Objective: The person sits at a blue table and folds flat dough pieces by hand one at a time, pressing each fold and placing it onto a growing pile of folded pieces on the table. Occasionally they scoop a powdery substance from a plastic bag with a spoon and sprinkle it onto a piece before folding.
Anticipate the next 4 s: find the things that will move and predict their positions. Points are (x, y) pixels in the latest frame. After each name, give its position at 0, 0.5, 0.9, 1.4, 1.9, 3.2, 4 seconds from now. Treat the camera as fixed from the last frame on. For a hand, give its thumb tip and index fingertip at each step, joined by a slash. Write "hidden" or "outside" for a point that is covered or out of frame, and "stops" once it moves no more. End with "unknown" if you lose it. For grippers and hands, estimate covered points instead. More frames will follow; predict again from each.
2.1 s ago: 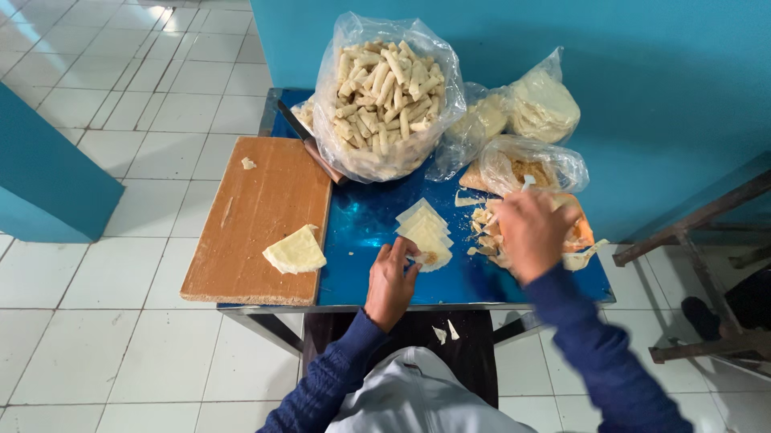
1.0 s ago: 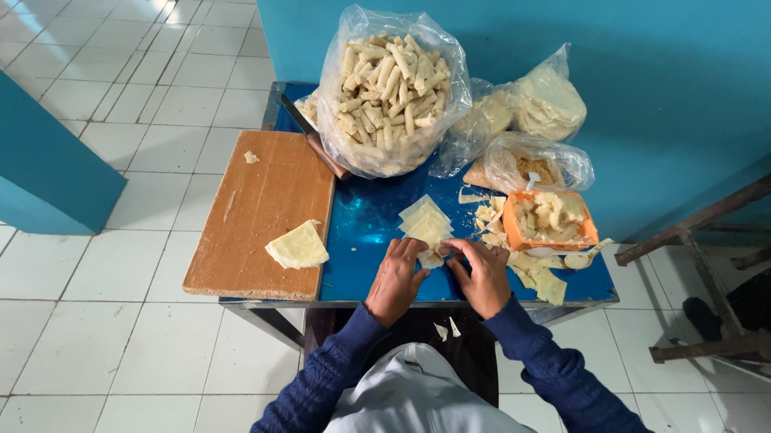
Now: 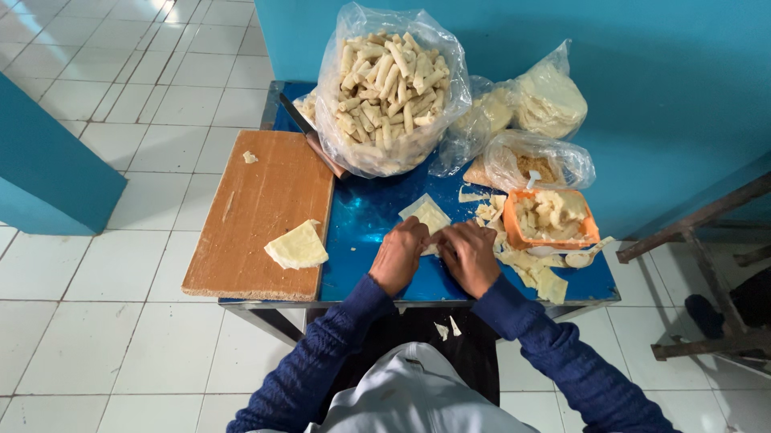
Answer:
thin dough wrapper: (431, 243) (429, 248) (429, 246) (429, 247) (428, 244) (435, 215) hidden
left hand: (423, 243)/(425, 241) (424, 252)/(426, 243) (424, 244)/(425, 241) (427, 244)/(427, 240) (426, 246)/(428, 236) (442, 278)/(441, 251) (442, 279)/(446, 256)
right hand: (437, 244)/(435, 236) (433, 252)/(437, 245) (432, 251)/(435, 244) (431, 248)/(433, 236) (433, 243)/(434, 236) (432, 213)/(427, 186) (544, 139)/(536, 141)

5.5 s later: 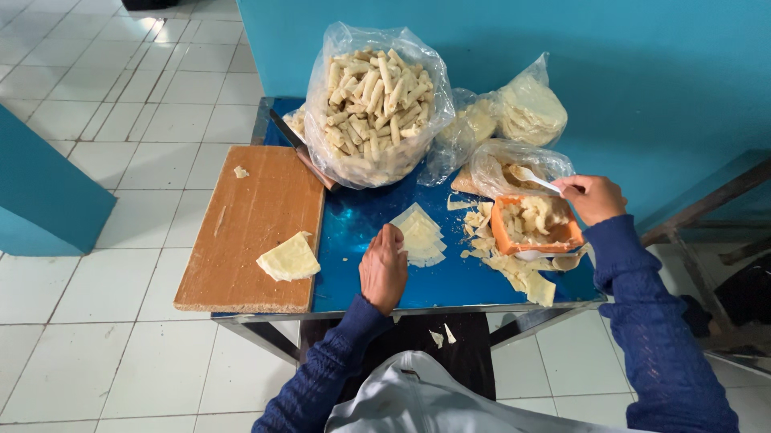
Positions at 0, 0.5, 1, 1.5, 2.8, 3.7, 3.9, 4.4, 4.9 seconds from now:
white plastic spoon: (540, 182) (543, 181) (453, 244) (447, 251) (523, 188) stops
thin dough wrapper: (420, 239) (420, 239) (420, 239) (420, 239) (420, 245) (420, 236) (419, 236) (419, 242) (421, 276)
left hand: (403, 254)/(397, 239) (404, 254)/(398, 232) (403, 253)/(394, 226) (406, 253)/(394, 224) (407, 247)/(398, 221) (421, 244)/(420, 239) (419, 237)/(418, 231) (413, 245)/(417, 242) (418, 283)/(414, 281)
right hand: (555, 182)/(550, 176) (559, 181)/(553, 174) (478, 244)/(470, 240) (473, 261)/(462, 250) (439, 243)/(442, 237) (428, 234)/(432, 232) (428, 235)/(424, 231) (426, 245)/(425, 241) (430, 284)/(428, 278)

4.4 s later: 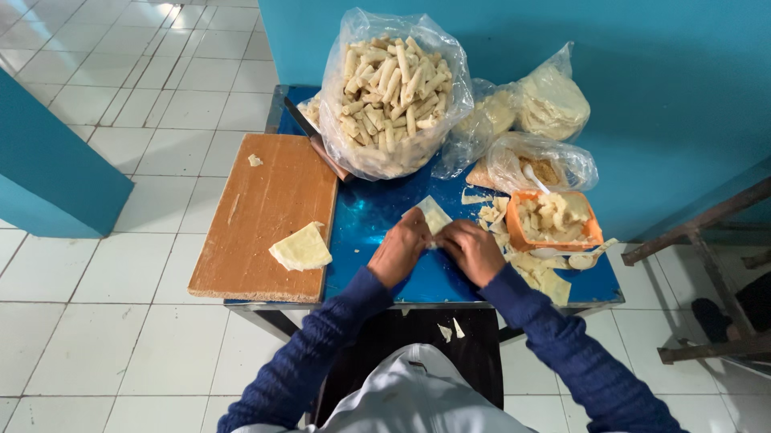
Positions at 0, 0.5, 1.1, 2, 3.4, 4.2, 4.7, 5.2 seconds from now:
white plastic spoon: (541, 184) (541, 184) (541, 184) (541, 184) (541, 184) (549, 173) (552, 175) (489, 225)
thin dough wrapper: (431, 236) (433, 270) (433, 269) (432, 254) hidden hidden hidden hidden
left hand: (425, 238)/(428, 235) (429, 276)/(424, 274) (427, 273)/(426, 270) (424, 285)/(426, 265) (422, 262)/(415, 254) (413, 271)/(406, 254) (405, 275)/(398, 255) (409, 276)/(398, 257)
right hand: (438, 239)/(436, 234) (440, 277)/(439, 272) (439, 277)/(438, 266) (458, 269)/(436, 242) (550, 143)/(542, 144) (555, 168)/(552, 169) (556, 161)/(553, 161) (509, 225)/(502, 218)

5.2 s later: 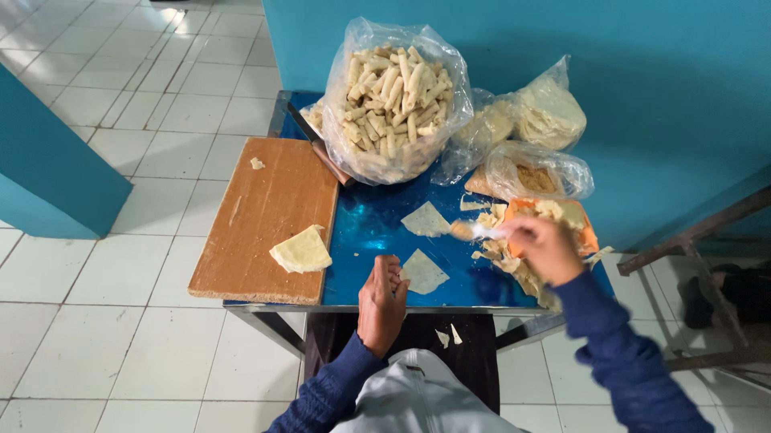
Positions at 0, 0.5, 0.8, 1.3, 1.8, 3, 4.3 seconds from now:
white plastic spoon: (487, 232) (442, 275) (447, 274) (553, 172) (556, 191) stops
left hand: (406, 282)/(396, 262) (410, 282)/(404, 265) (410, 279)/(406, 261) (417, 286)/(411, 265) (418, 294)/(414, 269) (415, 274)/(413, 275) (414, 270)/(412, 267)
right hand: (507, 233)/(500, 225) (464, 275)/(458, 270) (472, 273)/(467, 269) (570, 168)/(568, 171) (448, 276)/(451, 272) (430, 269)/(429, 266) (425, 275)/(428, 268)

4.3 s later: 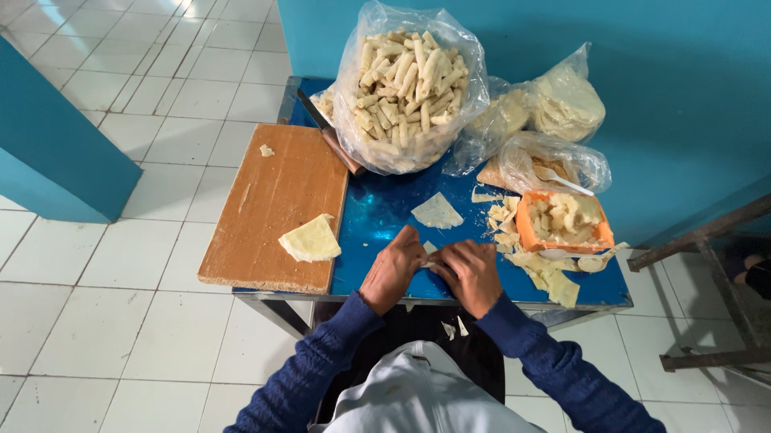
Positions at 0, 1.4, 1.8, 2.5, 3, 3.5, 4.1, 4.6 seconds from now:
white plastic spoon: (570, 184) (570, 184) (566, 181) (561, 176) (571, 174) (450, 260) (440, 276) (566, 183)
thin dough wrapper: (429, 260) (448, 185) hidden hidden hidden hidden hidden hidden
thin dough wrapper: (437, 213) (437, 213) (446, 212) (437, 249) (435, 248) (422, 266) stops
left hand: (422, 261)/(420, 258) (427, 216)/(418, 204) (437, 201)/(430, 198) (419, 254)/(412, 252) (422, 255)/(409, 237) (402, 265)/(393, 254) (400, 261)/(391, 248) (405, 255)/(401, 246)
right hand: (432, 266)/(436, 260) (454, 191)/(454, 187) (497, 51)/(494, 38) (567, 166)/(563, 171) (574, 169)/(574, 166) (471, 263)/(467, 259) (459, 285)/(451, 273) (583, 196)/(579, 196)

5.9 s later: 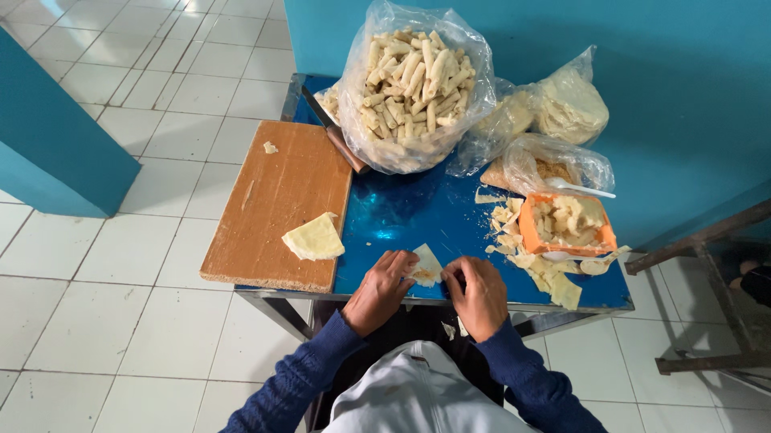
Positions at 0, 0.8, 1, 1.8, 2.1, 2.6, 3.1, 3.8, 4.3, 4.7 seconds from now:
stack of triangular dough wrappers: (314, 238) (314, 238) (314, 238) (314, 238) (314, 238) (314, 238) (318, 237) (373, 232) (412, 247) (408, 254)
thin dough wrapper: (425, 267) (423, 261) (422, 262) (422, 260) (421, 258) (421, 251) (420, 240) hidden hidden hidden
left hand: (413, 283)/(413, 261) (415, 272)/(413, 270) (413, 260)/(414, 258) (417, 264)/(417, 259) (414, 260)/(417, 252) (410, 249)/(413, 234) (314, 242)/(294, 224) (367, 229)/(356, 221) (415, 250)/(406, 238) (400, 245)/(401, 240)
right hand: (444, 273)/(450, 273) (430, 266)/(433, 263) (428, 266)/(428, 261) (427, 266)/(428, 258) (426, 264)/(432, 258) (438, 265)/(430, 249) (430, 249)/(422, 231) (414, 187)/(418, 185) (428, 246)/(426, 243) (446, 233)/(442, 235)

